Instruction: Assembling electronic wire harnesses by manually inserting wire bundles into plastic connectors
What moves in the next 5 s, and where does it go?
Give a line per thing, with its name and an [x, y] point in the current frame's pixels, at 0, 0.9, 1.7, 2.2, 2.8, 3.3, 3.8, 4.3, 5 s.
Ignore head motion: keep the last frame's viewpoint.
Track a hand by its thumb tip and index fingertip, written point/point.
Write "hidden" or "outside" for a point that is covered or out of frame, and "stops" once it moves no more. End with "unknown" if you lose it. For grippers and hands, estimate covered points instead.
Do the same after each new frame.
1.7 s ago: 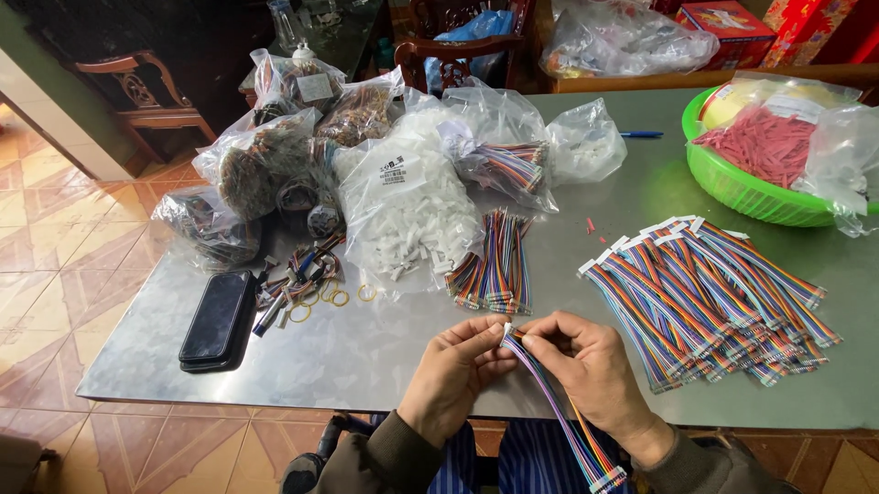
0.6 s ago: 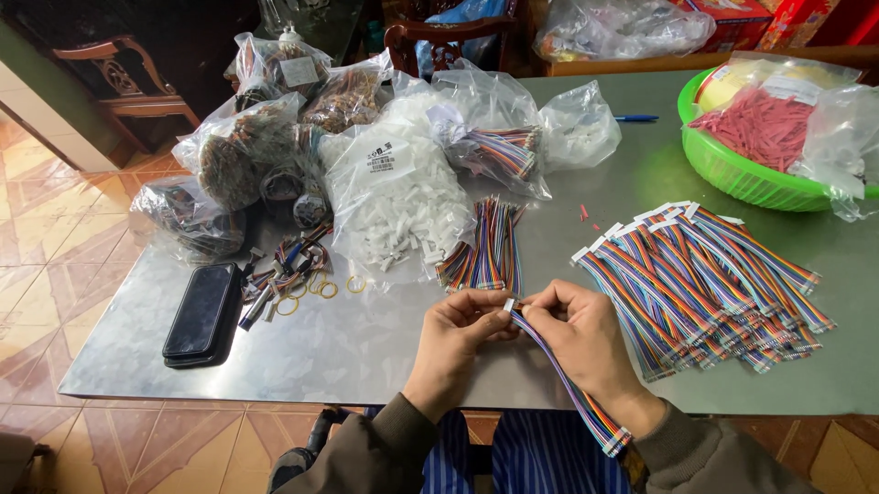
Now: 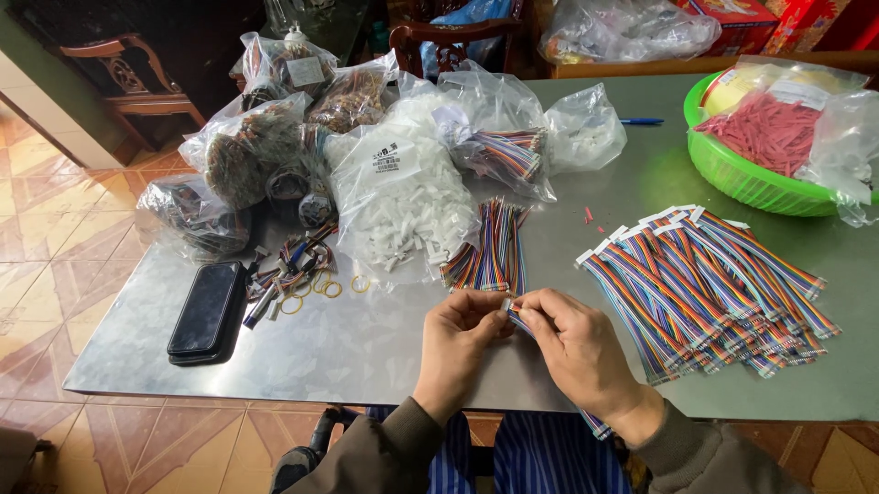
rainbow ribbon cable: [549, 360] [526, 330] [539, 381] [541, 377] [518, 380] [587, 365] [587, 362] [631, 312] hidden
rainbow ribbon cable: hidden hidden hidden hidden hidden hidden [507, 253] [508, 250] [551, 290]
left hand: [506, 312]/[507, 303] [510, 319]/[509, 308] [510, 318]/[508, 309] [504, 318]/[500, 309] [501, 311]/[496, 310] [532, 295]/[514, 281] [499, 261]/[497, 249] [476, 286]/[481, 267] [518, 350]/[512, 337]
right hand: [526, 312]/[522, 314] [521, 316]/[524, 324] [515, 325]/[522, 328] [511, 334]/[510, 334] [501, 349]/[516, 359] [574, 324]/[601, 345] [571, 324]/[588, 340] [618, 275]/[622, 279] [528, 304]/[531, 310]

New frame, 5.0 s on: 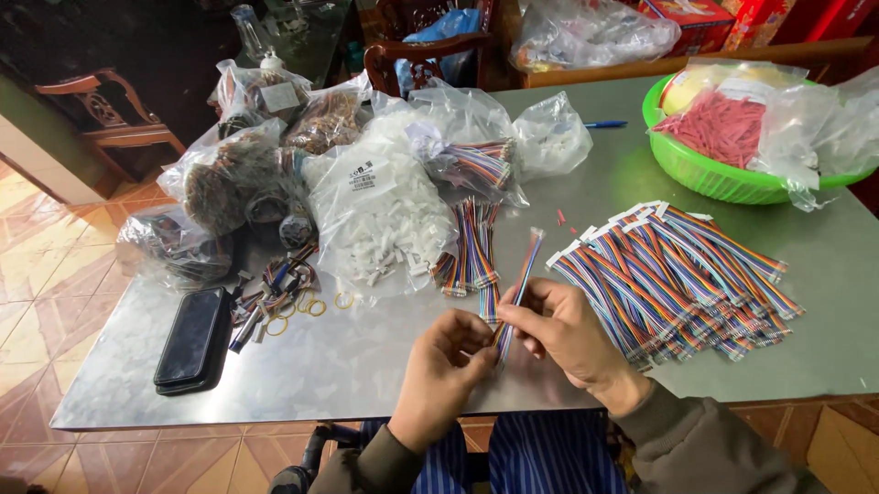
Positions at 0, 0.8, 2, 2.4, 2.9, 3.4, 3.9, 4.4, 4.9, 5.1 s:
rainbow ribbon cable: [521, 292] [479, 312] [520, 327] [531, 354] [505, 392] [516, 382] [525, 365] stops
left hand: [494, 352]/[487, 341] [486, 336]/[479, 352] [513, 371]/[507, 381] [514, 355]/[506, 345] [481, 327]/[481, 331] [468, 321]/[464, 337] [417, 278]/[409, 270] [418, 302]/[410, 303] [465, 329]/[465, 329] [465, 324]/[465, 322]
right hand: [500, 308]/[504, 312] [484, 330]/[484, 333] [505, 306]/[509, 304] [510, 305]/[515, 306] [473, 340]/[482, 358] [474, 336]/[471, 344] [483, 326]/[488, 335] [484, 325]/[486, 334] [483, 328]/[492, 345] [486, 324]/[488, 338]

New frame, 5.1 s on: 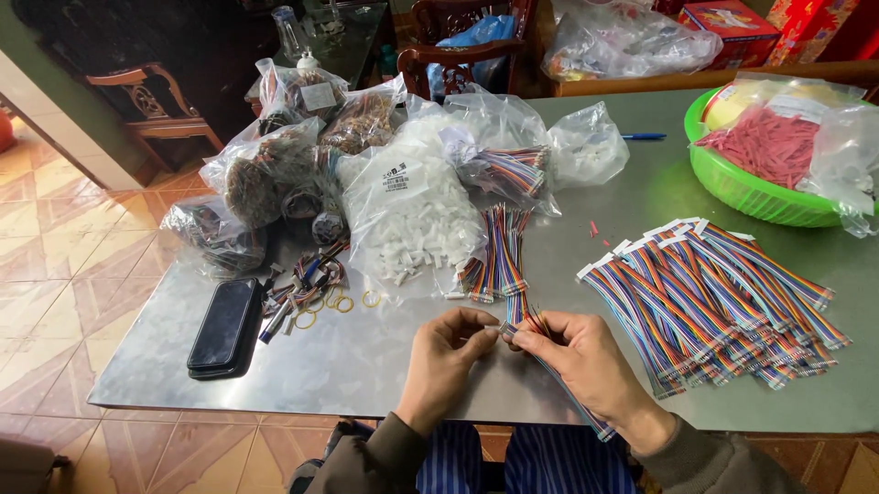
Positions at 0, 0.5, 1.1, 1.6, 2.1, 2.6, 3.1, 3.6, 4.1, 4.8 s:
rainbow ribbon cable: [556, 380] [530, 333] stops
left hand: [494, 332]/[495, 329] [493, 319]/[504, 311] [496, 323]/[506, 315] [497, 325]/[508, 316] [501, 338]/[511, 319] [498, 342]/[507, 326] [501, 342]/[510, 327] [500, 338]/[509, 323] [504, 326]/[503, 349] [501, 323]/[498, 344]
right hand: [517, 333]/[518, 347] [516, 337]/[525, 356] [518, 337]/[522, 354] [518, 338]/[528, 359] [523, 339]/[529, 360] [519, 341]/[533, 361] [517, 340]/[520, 358] [515, 342]/[516, 357] [518, 338]/[518, 349] [513, 338]/[517, 339]

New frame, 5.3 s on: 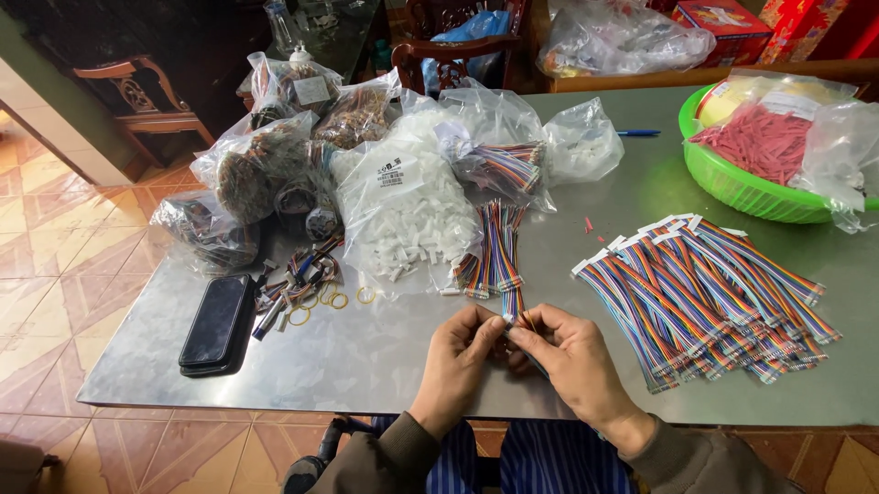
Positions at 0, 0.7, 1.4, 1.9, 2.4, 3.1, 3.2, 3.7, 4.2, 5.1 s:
rainbow ribbon cable: [523, 329] [545, 374] [519, 300] [526, 304] [546, 353] [539, 388] [541, 384] [562, 386] [562, 393] [564, 397]
white plastic connector: [507, 320] [505, 318] [508, 223] [513, 226] [511, 285] [504, 320] stops
left hand: [500, 320]/[499, 339] [496, 317]/[491, 338] [521, 349]/[517, 367] [528, 354]/[509, 371] [545, 361]/[509, 362] [500, 326]/[488, 340] [505, 325]/[493, 341] [497, 327]/[505, 318] [494, 320]/[500, 313] [508, 332]/[508, 317]
right hand: [511, 333]/[510, 336] [507, 336]/[509, 346] [513, 335]/[518, 345] [521, 331]/[522, 330] [538, 314]/[542, 316] [509, 346]/[514, 355] [506, 339]/[499, 340] [523, 323]/[521, 331] [520, 328]/[517, 339] [524, 329]/[527, 341]

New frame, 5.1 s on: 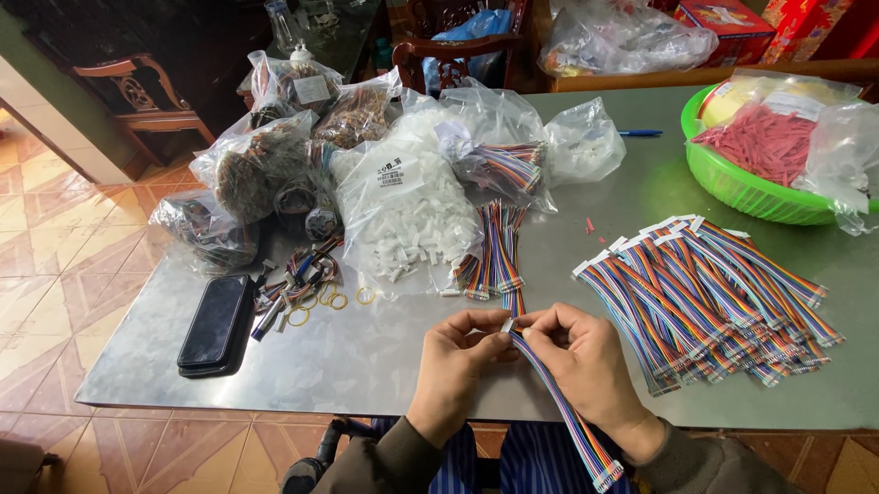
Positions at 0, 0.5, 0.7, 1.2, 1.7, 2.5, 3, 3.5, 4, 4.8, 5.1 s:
rainbow ribbon cable: [564, 402] [561, 394] [561, 393] [559, 402] [616, 321] stops
rainbow ribbon cable: hidden hidden hidden hidden hidden [527, 247] [539, 269] [523, 287] [527, 298] [556, 336] [569, 348]
white plastic connector: [507, 325] [503, 324] [503, 324] [510, 330] hidden hidden [559, 275] stops
left hand: [508, 335]/[508, 320] [504, 334]/[505, 321] [506, 333]/[505, 320] [507, 336]/[504, 330] [495, 314]/[493, 296] [494, 311]/[497, 305] [508, 327]/[522, 307] [516, 352]/[517, 357] [519, 348]/[514, 363] [543, 390]/[539, 403] [553, 415]/[545, 423]
right hand: [525, 332]/[528, 344] [520, 334]/[520, 345] [519, 333]/[519, 345] [518, 334]/[521, 345] [566, 281]/[584, 275] [541, 274]/[534, 270] [532, 320]/[538, 324] [518, 343]/[517, 352] [515, 341]/[508, 335] [539, 316]/[553, 323] [555, 309]/[560, 302]

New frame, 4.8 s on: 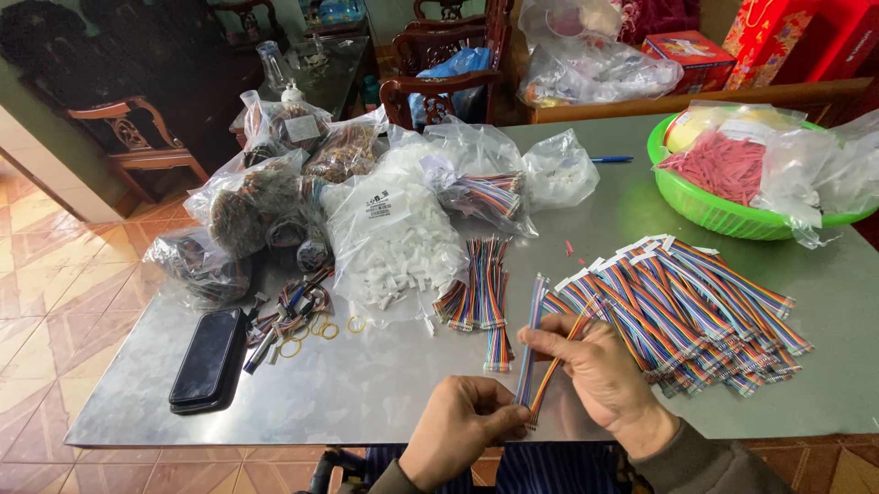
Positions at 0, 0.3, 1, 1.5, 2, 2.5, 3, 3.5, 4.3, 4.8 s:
rainbow ribbon cable: [537, 357] [550, 368] [520, 418] [520, 414] [542, 395] [538, 389] [534, 386] [511, 351] stops
white plastic connector: [430, 327] [430, 327] [430, 327] [430, 327] [444, 333] [460, 341] [476, 348] [481, 346] [486, 350] [485, 353]
left hand: [528, 410]/[524, 423] [538, 434]/[531, 443] [498, 367]/[488, 372] [487, 352]/[477, 371] [436, 336]/[445, 323] [470, 360]/[472, 357] [481, 354]/[480, 346] [476, 342]/[487, 330] [478, 345]/[490, 335] [480, 349]/[491, 336]
right hand: [520, 337]/[533, 344] [536, 330]/[540, 323] [486, 386]/[495, 397] [482, 374]/[487, 385] [502, 353]/[502, 363] [498, 356]/[523, 377] [500, 355]/[518, 375] [500, 360]/[509, 379] stops

